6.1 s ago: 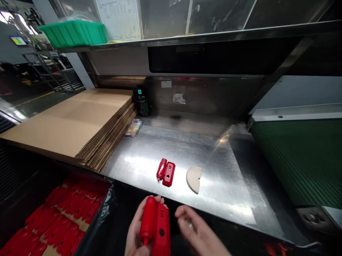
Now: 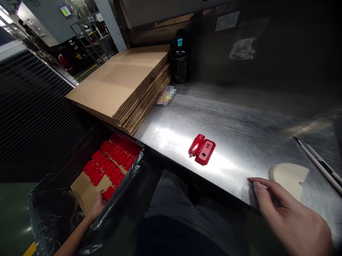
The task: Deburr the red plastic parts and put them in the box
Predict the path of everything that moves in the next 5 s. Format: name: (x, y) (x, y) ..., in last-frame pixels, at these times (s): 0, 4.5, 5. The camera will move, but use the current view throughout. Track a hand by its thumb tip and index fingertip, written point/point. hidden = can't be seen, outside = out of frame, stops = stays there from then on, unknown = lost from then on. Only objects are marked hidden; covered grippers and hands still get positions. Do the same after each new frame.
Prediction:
red plastic part: (109, 193) (115, 201) (113, 199)
left hand: (111, 194)/(110, 189) (114, 191)/(116, 194) (107, 185)/(109, 189)

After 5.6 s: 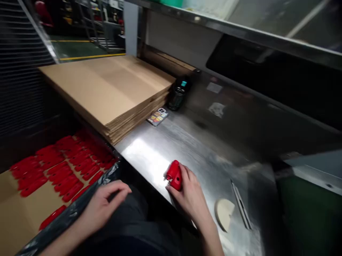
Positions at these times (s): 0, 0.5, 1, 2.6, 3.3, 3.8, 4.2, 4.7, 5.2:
red plastic part: (174, 175) (193, 240) (177, 232) outside outside outside outside outside (169, 253)
slim utility knife: (241, 204) (241, 204) (241, 204) (186, 243) (180, 248) (183, 243) (185, 239) (193, 240) outside
left hand: (127, 188)/(127, 191) outside/(194, 209) (176, 250)/(177, 201) outside/(173, 222) outside/(178, 227) outside/(180, 237) outside/(180, 222) outside/(179, 223) outside/(175, 218)
right hand: (172, 184)/(179, 165) (178, 244)/(199, 219) (200, 234)/(201, 207) (179, 246)/outside (178, 252)/outside unknown

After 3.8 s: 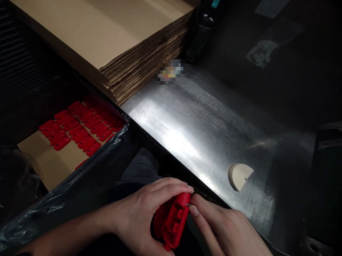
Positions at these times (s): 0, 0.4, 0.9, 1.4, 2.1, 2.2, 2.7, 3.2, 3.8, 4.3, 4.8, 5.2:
red plastic part: (173, 220) (179, 210) (181, 206) (180, 202) (181, 197) (181, 193) (189, 174) (187, 189) (175, 181) (161, 172) (171, 171) (167, 164)
beige half-round pad: (240, 176) (240, 176) (240, 176) (240, 176) (240, 176) (240, 176) (240, 176) (240, 176) (240, 176) (238, 178) (253, 186) (190, 184)
slim utility knife: (195, 195) (198, 192) (207, 193) (204, 208) (205, 200) (205, 195) (221, 167) (234, 191) (231, 143) (226, 141) stops
left hand: outside/(192, 190) outside/(194, 178) outside/(192, 179) outside/(187, 174) (172, 215)/(189, 172) (172, 208)/(189, 170) (178, 186)/(193, 155) (165, 187)/(195, 166) (163, 185)/(177, 161) (149, 172)/(164, 156) (171, 184)/(169, 151) (179, 184)/(159, 147)

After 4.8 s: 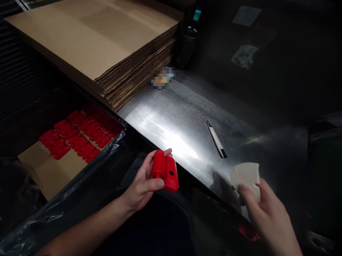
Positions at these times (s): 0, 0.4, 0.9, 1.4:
red plastic part: (165, 171) (161, 164) (163, 167) (161, 165)
beige half-round pad: (246, 181) (184, 181) (190, 174) (187, 174)
left hand: (165, 182)/(163, 152) (173, 183)/(153, 148) (173, 184)/(156, 151) (173, 180)/(157, 153)
right hand: (234, 181)/(233, 182) (180, 183)/(180, 190) (182, 180)/(185, 189) (178, 182)/(180, 188)

